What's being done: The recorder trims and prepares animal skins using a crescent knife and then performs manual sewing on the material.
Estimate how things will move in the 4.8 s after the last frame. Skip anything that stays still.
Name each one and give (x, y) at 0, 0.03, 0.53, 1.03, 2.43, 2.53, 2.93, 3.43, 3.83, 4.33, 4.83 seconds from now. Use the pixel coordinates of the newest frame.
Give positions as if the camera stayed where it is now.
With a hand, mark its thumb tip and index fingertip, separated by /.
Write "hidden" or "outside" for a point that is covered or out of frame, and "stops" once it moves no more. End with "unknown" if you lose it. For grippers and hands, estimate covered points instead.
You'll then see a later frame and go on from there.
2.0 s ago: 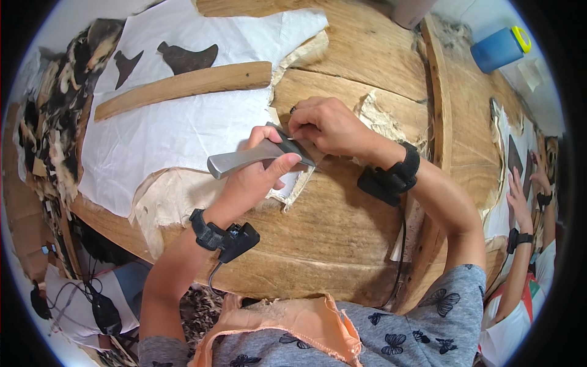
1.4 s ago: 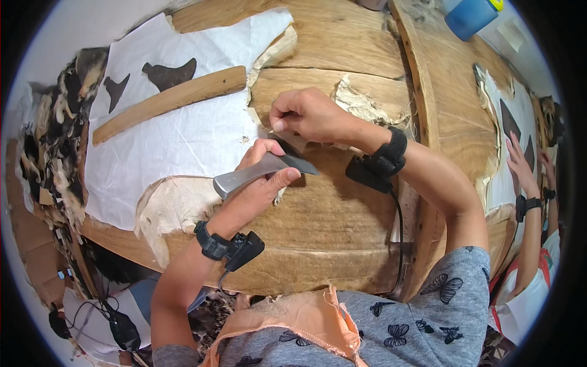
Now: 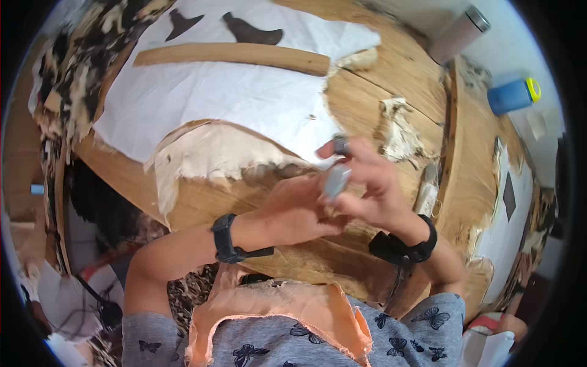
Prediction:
steel crescent knife: (334, 184) (344, 171) (341, 127) (325, 143) (329, 152) (333, 153) (312, 143) (296, 126) (329, 135) (329, 143) (330, 142)
left hand: (337, 221)/(341, 189) (336, 223)/(338, 190) (291, 185)/(290, 178) (289, 181)/(288, 182) (287, 176)/(287, 171) (285, 176)/(285, 173) (278, 175)/(277, 173) (257, 173)/(255, 173) (270, 183)/(267, 174) (312, 195)/(305, 193) (304, 191)/(301, 184)
right hand: (325, 197)/(316, 181) (333, 187)/(325, 170) (321, 125)/(306, 128) (304, 148)/(293, 146) (312, 167)/(303, 164) (313, 168)/(304, 166) (294, 156)/(288, 151) (280, 146)/(281, 140) (310, 144)/(301, 146) (312, 159)/(304, 159) (315, 154)/(304, 154)

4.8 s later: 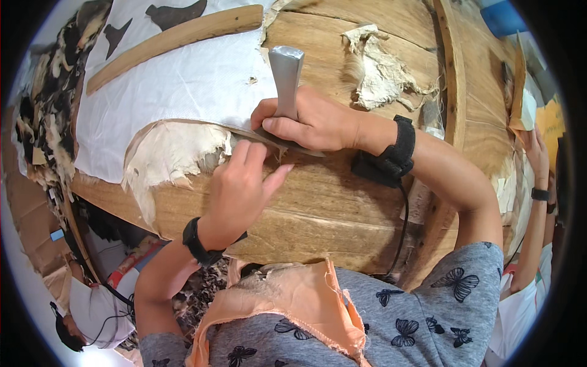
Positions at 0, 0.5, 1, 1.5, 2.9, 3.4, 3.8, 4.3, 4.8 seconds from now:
steel crescent knife: (286, 103) (283, 103) (290, 108) (291, 109) (244, 94) (228, 106) (213, 102) (184, 101) (178, 100)
long ragged fur hide piece: (172, 152) (172, 152) (172, 152) (172, 152) (159, 156) (147, 169) (138, 171) (122, 171) (123, 179)
tiny triangular hide snippet: hidden hidden (275, 150) (270, 165) (276, 178) stops
left hand: (274, 165)/(268, 159) (268, 160)/(269, 153) (263, 161)/(260, 159) (264, 177)/(261, 175) (231, 155)/(228, 158) (234, 155)/(230, 160) (210, 164)/(207, 174) (159, 179)/(158, 181) (105, 197)/(108, 199)
right hand: (268, 124)/(261, 125) (267, 126)/(261, 126) (276, 139)/(271, 138) (280, 140)/(276, 140) (226, 120)/(225, 121) (221, 124)/(208, 124) (205, 120)/(193, 121) (181, 126)/(174, 122) (171, 122)/(178, 116)

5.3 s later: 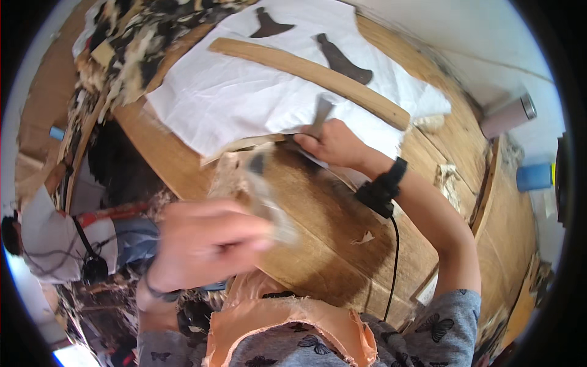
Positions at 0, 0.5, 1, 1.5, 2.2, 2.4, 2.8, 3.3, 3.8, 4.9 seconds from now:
steel crescent knife: (316, 124) (333, 82) (223, 134) (226, 138) (218, 137) (213, 137) (227, 114) (323, 76) (341, 71) (336, 100)
white paper pattern with tan backing: (298, 92) (298, 92) (298, 92) (298, 92) (298, 92) (298, 92) (298, 92) (298, 77) (315, 78) (314, 81)
long ragged fur hide piece: (249, 183) (284, 200) stops
crumpled cream hide scrap: (449, 186) (449, 186) (449, 186) (449, 186) (449, 186) (449, 186) (449, 186) hidden hidden (440, 202)
left hand: (261, 243)/(258, 233) (213, 182)/(214, 180) (204, 166)/(207, 165) (207, 167)/(211, 165) (210, 169)/(209, 167) (210, 168)/(208, 164) (186, 175)/(200, 166) (189, 122)/(189, 100) (238, 117)/(253, 101) (234, 152)/(247, 139)
right hand: (300, 139)/(304, 140) (311, 86)/(301, 98) (213, 138)/(214, 144) (215, 148)/(216, 154) (211, 150)/(213, 152) (206, 149)/(206, 150) (216, 121)/(215, 126) (324, 88)/(322, 68) (348, 84)/(341, 61) (447, 200)/(452, 192)

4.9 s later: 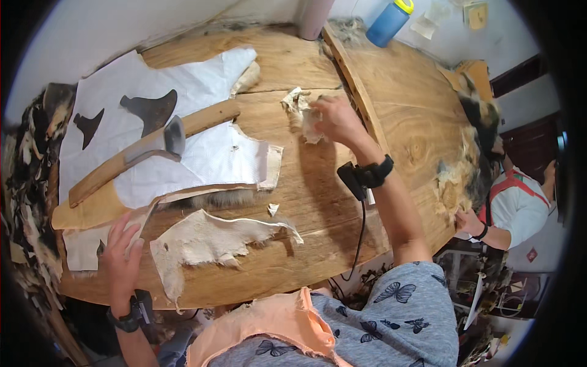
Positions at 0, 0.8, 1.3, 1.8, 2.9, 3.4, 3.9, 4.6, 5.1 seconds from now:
long ragged fur hide piece: (209, 239) (209, 239) (209, 239) (209, 239) (209, 234) (106, 263) (117, 258) (120, 254) (98, 273)
crumpled cream hide scrap: (312, 124) (325, 248) hidden hidden hidden hidden hidden hidden hidden
small twisted hide scrap: (293, 99) (293, 99) (293, 99) (303, 105) hidden hidden hidden hidden hidden
left hand: (136, 246)/(135, 229) (144, 268)/(145, 256) (137, 267)/(139, 257) (137, 271)/(138, 263) (171, 250)/(166, 237) (75, 285)/(75, 278) (90, 277)/(89, 271) (101, 280)/(102, 273) (64, 260)/(63, 257)
right hand: (317, 116)/(315, 107) (351, 232)/(345, 228) (317, 150)/(317, 134) (302, 109)/(300, 101) (257, 220)/(251, 205) (134, 259)/(126, 252) (144, 268)/(137, 261) (139, 259)/(136, 257) (124, 290)/(122, 288)

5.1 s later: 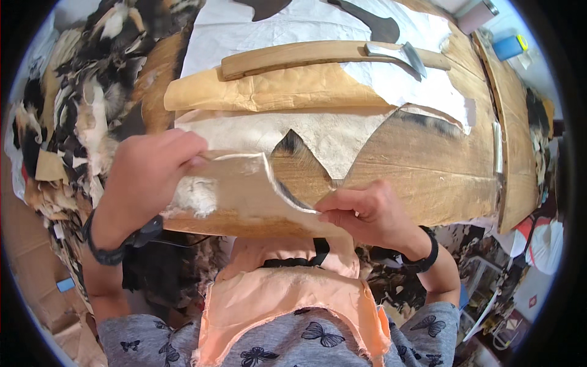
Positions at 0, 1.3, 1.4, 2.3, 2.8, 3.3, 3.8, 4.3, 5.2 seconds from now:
steel crescent knife: (400, 55) (400, 55) (400, 55) (400, 55) (400, 55) (400, 55) (387, 49) (421, 64) (317, 160)
long ragged fur hide piece: (243, 188) (278, 172) (278, 172) (277, 172) (283, 168) (288, 168) (281, 168) (281, 173) (271, 163)
left hand: (197, 158)/(197, 152) (281, 133)/(277, 132) (282, 132)/(278, 132) (284, 191)/(279, 147) (287, 190)/(284, 148) (280, 188)/(277, 151) (281, 188)/(279, 148) (269, 194)/(274, 141) (254, 171)/(265, 157)
right hand: (329, 209)/(325, 207) (336, 198)/(348, 200) (336, 197)/(349, 199) (300, 141)/(308, 139) (301, 135)/(308, 129) (399, 83)/(401, 82) (403, 59)/(386, 45) (416, 67)/(415, 53) (313, 143)/(302, 137)

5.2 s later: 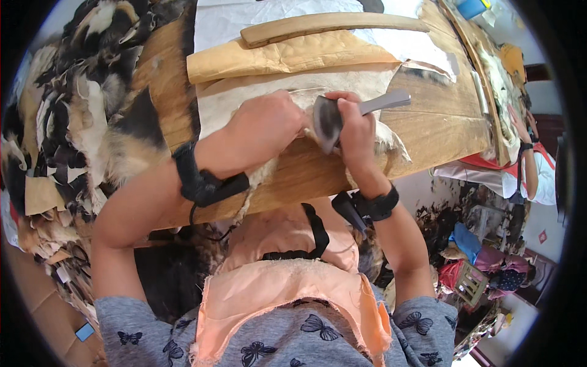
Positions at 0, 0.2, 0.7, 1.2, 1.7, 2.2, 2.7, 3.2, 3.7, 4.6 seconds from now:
steel crescent knife: (353, 112) (357, 105) (360, 115) (354, 109) (349, 105) (351, 96) (342, 115) (343, 122) (342, 128) (458, 98)
long ragged fur hide piece: (307, 124) (300, 125) (310, 128) (310, 128) (310, 127) (312, 127) (306, 122) (377, 129) (377, 129) hidden
fur offcut with thin tail: hidden hidden hidden hidden hidden hidden hidden (279, 131) (235, 54) hidden
left hand: (291, 135)/(299, 120) (304, 113)/(300, 111) (305, 108)/(305, 103) (314, 91)/(310, 89) (312, 91)/(308, 88) (311, 90)/(308, 86) (302, 91)/(301, 90) (284, 92)/(287, 91) (153, 2)/outside (340, 61)/(315, 61)
right hand: (343, 99)/(329, 97) (351, 94)/(332, 91) (349, 102)/(335, 97) (344, 96)/(332, 93) (343, 92)/(329, 91) (343, 84)/(332, 84) (332, 106)/(322, 109) (328, 118)/(313, 123) (328, 124)/(307, 130) (450, 94)/(448, 94)

